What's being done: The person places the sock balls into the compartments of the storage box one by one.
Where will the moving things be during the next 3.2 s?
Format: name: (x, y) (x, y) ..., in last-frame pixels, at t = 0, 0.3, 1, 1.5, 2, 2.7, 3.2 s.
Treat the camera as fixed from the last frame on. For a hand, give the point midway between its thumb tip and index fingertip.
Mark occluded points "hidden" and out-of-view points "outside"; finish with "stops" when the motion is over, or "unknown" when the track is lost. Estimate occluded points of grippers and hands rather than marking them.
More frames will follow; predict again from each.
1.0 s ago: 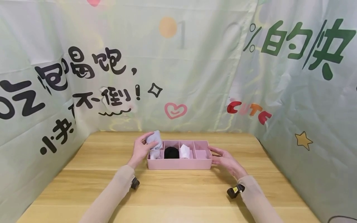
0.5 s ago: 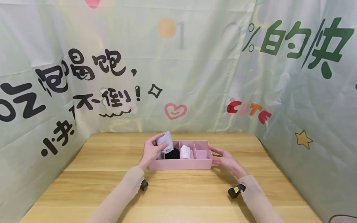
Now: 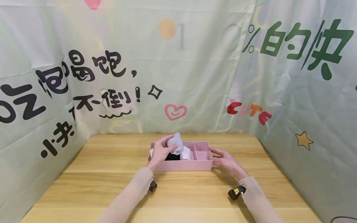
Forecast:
light blue-gray sock ball: (175, 144) (178, 144) (187, 144) (195, 145) (199, 148) (202, 148) (201, 150)
left hand: (178, 142) (182, 141) (190, 142) (198, 143) (202, 146) stops

